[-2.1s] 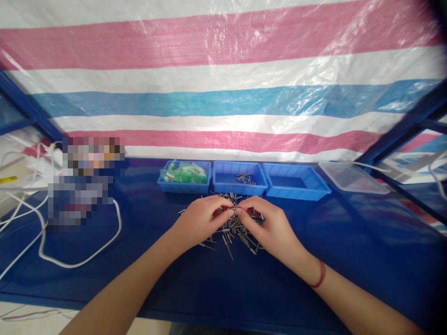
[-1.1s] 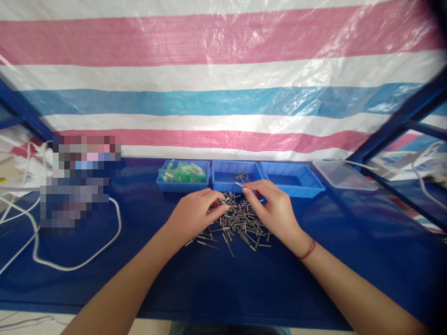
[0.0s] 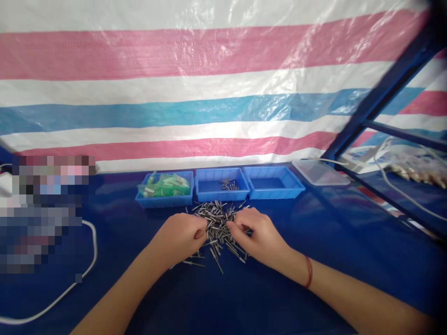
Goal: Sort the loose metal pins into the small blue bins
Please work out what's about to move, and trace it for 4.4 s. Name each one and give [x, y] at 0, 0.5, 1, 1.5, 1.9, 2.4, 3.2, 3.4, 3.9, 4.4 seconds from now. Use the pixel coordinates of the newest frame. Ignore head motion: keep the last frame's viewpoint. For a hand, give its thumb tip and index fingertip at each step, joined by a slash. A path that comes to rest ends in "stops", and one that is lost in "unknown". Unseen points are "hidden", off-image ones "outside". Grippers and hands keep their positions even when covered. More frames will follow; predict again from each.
left hand: [200, 233]/[192, 240] [212, 229]/[213, 231] [224, 239]/[228, 240] [223, 245]/[226, 244] [221, 246]/[223, 243] [222, 249]/[221, 246] [217, 225]/[219, 229] [222, 229]/[224, 232] [217, 223]/[217, 226] [227, 232]/[225, 234]
right hand: [230, 223]/[246, 239] [228, 237]/[225, 240] [242, 222]/[236, 225] [239, 228]/[232, 231] [235, 232]/[228, 236] [233, 235]/[226, 241] [231, 226]/[227, 220] [230, 224]/[228, 224] [230, 222]/[229, 225] [230, 229]/[228, 230]

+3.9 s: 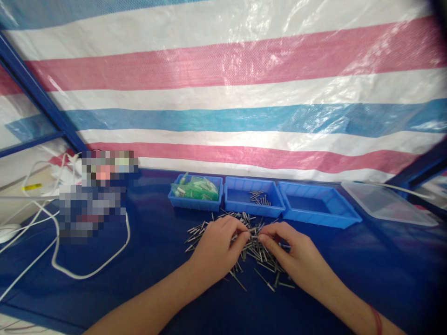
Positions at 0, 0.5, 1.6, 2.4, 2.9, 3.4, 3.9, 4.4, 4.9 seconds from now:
left hand: [246, 234]/[246, 237] [258, 247]/[255, 248] [254, 240]/[249, 241] [242, 236]/[249, 235] [255, 245]/[256, 237] [250, 240]/[248, 240] [251, 236]/[255, 233] [257, 243]/[254, 240] [252, 237]/[248, 237]
right hand: [261, 236]/[258, 238] [262, 244]/[259, 245] [264, 241]/[255, 236] [273, 214]/[272, 208] [264, 235]/[261, 239] [259, 242]/[260, 245] [263, 237]/[260, 240] stops

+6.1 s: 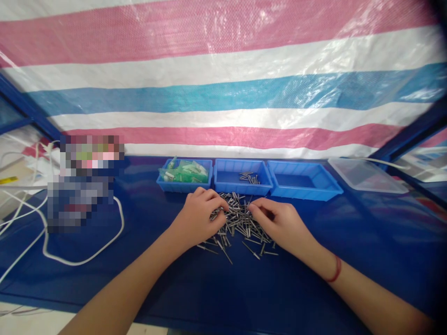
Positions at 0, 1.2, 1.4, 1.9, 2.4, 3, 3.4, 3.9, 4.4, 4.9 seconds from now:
small metal pin: hidden hidden hidden hidden [242, 215] [242, 210] [244, 212] [245, 211] [247, 211] [262, 176]
left hand: [222, 212]/[227, 212] [234, 228]/[231, 227] [236, 229]/[231, 225] [233, 226]/[232, 224] [238, 219]/[238, 219] [240, 214]/[240, 213] [241, 214]/[241, 211] [243, 215]/[245, 213] [240, 213]/[244, 213] [235, 210]/[239, 198]
right hand: [251, 208]/[249, 216] [241, 225]/[248, 237] [240, 226]/[246, 239] [240, 227]/[246, 240] [244, 221]/[239, 218] [247, 217]/[242, 219] [245, 220]/[241, 225] [245, 217]/[240, 218] [249, 215]/[250, 215] [267, 185]/[265, 181]

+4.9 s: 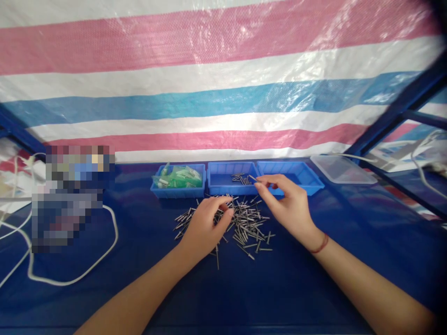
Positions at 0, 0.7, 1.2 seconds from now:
left hand: [231, 212]/[233, 201] [232, 235]/[228, 232] [228, 219]/[225, 222]
right hand: [258, 187]/[256, 183] [242, 215]/[235, 214] [239, 224]/[234, 225]

